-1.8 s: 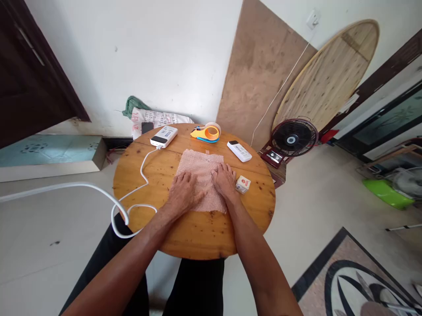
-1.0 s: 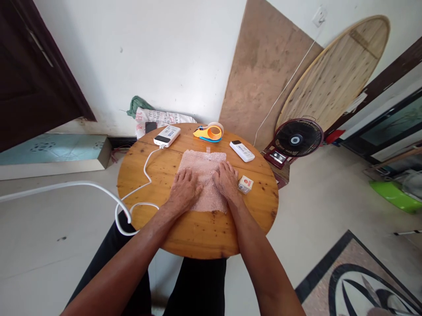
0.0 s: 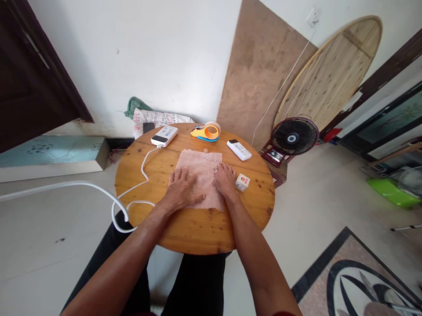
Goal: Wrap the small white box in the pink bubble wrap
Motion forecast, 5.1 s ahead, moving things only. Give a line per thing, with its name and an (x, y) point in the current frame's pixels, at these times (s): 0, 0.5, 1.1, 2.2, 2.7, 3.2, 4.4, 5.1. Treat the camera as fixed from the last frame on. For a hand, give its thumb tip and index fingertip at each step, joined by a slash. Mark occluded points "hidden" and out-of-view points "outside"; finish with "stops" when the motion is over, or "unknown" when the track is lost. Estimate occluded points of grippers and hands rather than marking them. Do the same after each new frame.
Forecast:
small white box with red print: (242, 183) (242, 183) (242, 183) (242, 183) (242, 183) (242, 183) (207, 176) (203, 180)
left hand: (203, 196)/(196, 176) (202, 189)/(193, 174) (202, 190)/(192, 173) (199, 189)/(192, 170) (199, 188)/(193, 170) (194, 186)/(190, 175) (208, 211)/(211, 190) (189, 195)/(192, 191)
right hand: (217, 173)/(217, 167) (218, 171)/(217, 168) (219, 172)/(218, 167) (220, 171)/(217, 168) (220, 172)/(218, 169) (219, 172)/(217, 169) (206, 182)/(209, 177) (200, 187)/(200, 173)

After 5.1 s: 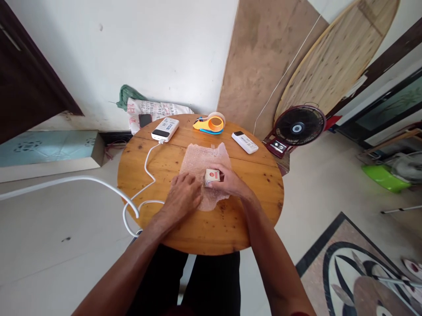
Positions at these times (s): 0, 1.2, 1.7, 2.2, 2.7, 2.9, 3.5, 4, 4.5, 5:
small white box with red print: (212, 177) (211, 176) (211, 175) (211, 175) (214, 186) (213, 187) (211, 184) (214, 185) (213, 194) (213, 194)
pink bubble wrap sheet: (205, 176) (205, 176) (205, 176) (205, 176) (210, 179) (208, 180) (207, 180) (209, 178) (210, 185) (210, 184)
left hand: (199, 194)/(202, 189) (199, 194)/(201, 188) (198, 194)/(200, 178) (201, 202)/(205, 181) (200, 201)/(204, 201) (198, 205)/(202, 205) (203, 194)/(205, 194) (209, 181)/(209, 179) (208, 190)/(207, 192) (208, 188)/(207, 189)
right hand: (210, 185)/(209, 170) (213, 183)/(211, 170) (221, 190)/(218, 178) (221, 197)/(217, 201) (228, 193)/(225, 199) (218, 198)/(216, 179) (218, 188)/(213, 175) (226, 183)/(223, 187) (228, 191)/(233, 199) (233, 192)/(233, 186)

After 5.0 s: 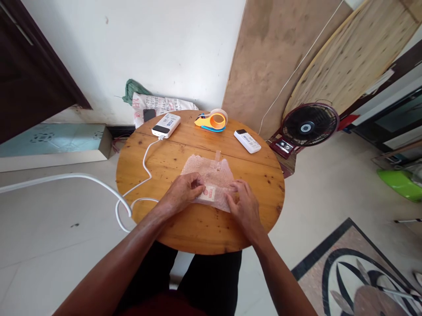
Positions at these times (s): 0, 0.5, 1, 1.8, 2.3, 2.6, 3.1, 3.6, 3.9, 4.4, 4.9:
pink bubble wrap sheet: (208, 183) (206, 179) (202, 178) (205, 178) (208, 176) (209, 176) (210, 178) (214, 185) stops
left hand: (203, 188)/(202, 188) (203, 184)/(201, 182) (187, 183)/(181, 183) (194, 182)/(189, 188) (202, 182)/(198, 187) (200, 193)/(207, 194) (201, 197)/(207, 201) (202, 196)/(205, 200) (203, 196)/(206, 201) (203, 195)/(206, 199) (202, 196)/(207, 197)
right hand: (229, 193)/(230, 186) (207, 198)/(204, 193) (208, 198)/(201, 192) (207, 197)/(200, 193) (207, 196)/(203, 194) (208, 198)/(205, 196) (219, 196)/(208, 196) (236, 199)/(235, 192) (230, 200)/(232, 188) (217, 184)/(217, 180) (217, 168)/(221, 170)

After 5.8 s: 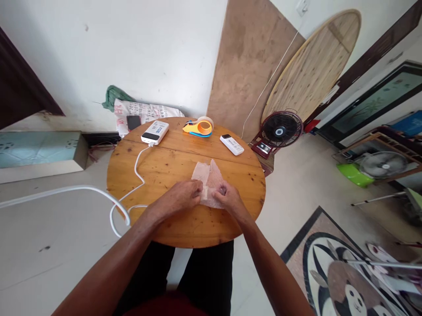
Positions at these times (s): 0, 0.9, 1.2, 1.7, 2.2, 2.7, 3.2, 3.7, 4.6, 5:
pink bubble wrap sheet: (208, 186) (201, 184) (200, 182) (200, 180) (201, 183) (202, 182) (202, 182) (201, 180) (200, 194) (198, 196)
left hand: (197, 195)/(200, 195) (199, 195)/(200, 195) (196, 196)/(198, 185) (200, 191)/(199, 184) (196, 193)/(202, 179) (196, 192)/(203, 184) (195, 193)/(203, 185) (196, 193)/(203, 185) (197, 194)/(199, 182) (189, 201)/(200, 188)
right hand: (215, 193)/(218, 192) (209, 190)/(214, 175) (208, 195)/(207, 175) (204, 200)/(203, 175) (217, 191)/(207, 180) (216, 191)/(208, 183) (204, 167)/(206, 167) (203, 165)/(209, 167) (204, 198)/(200, 198) (204, 205)/(197, 203)

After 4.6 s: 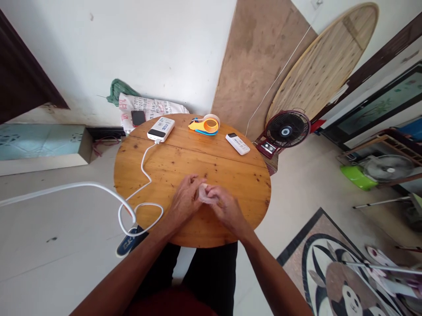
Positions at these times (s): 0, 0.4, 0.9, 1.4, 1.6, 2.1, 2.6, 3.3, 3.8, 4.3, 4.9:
pink bubble wrap sheet: (206, 194) (205, 196) (206, 198) (210, 185) (209, 183) (207, 185) (209, 185) (210, 186) (207, 186) (206, 186) (202, 184)
left hand: (203, 194)/(205, 182) (196, 201)/(206, 188) (206, 197)/(208, 190) (214, 190)/(212, 186) (211, 187)/(211, 181) (212, 186)/(210, 181) (214, 190)/(212, 179) (215, 191)/(216, 182) (214, 188)/(213, 182) (209, 184)/(209, 175) (206, 183)/(208, 175)
right hand: (211, 199)/(207, 198) (210, 206)/(203, 203) (213, 201)/(206, 197) (210, 178)/(211, 179) (214, 178)/(211, 176) (212, 183)/(208, 178) (219, 176)/(214, 174) (216, 178)/(211, 177) (214, 181)/(209, 182) (212, 182)/(206, 181) (210, 184)/(206, 182)

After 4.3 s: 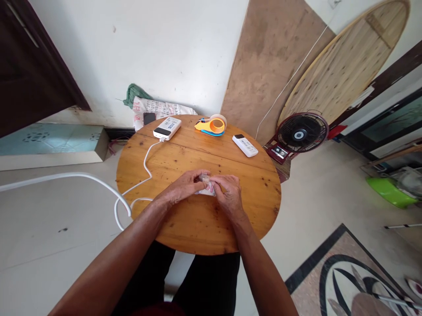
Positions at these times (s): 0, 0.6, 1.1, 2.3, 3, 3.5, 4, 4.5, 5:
left hand: (210, 184)/(212, 175) (208, 182)/(211, 175) (207, 182)/(210, 174) (210, 184)/(211, 174) (209, 181)/(205, 165) (205, 175)/(205, 167) (205, 177)/(204, 171) (205, 178)/(202, 175) (207, 179)/(204, 177)
right hand: (213, 182)/(208, 181) (211, 185)/(207, 182) (211, 186)/(208, 186) (210, 186)/(215, 170) (214, 181)/(218, 169) (219, 182)/(212, 178) (223, 179)/(218, 175) (224, 173)/(224, 166) (216, 165)/(214, 166)

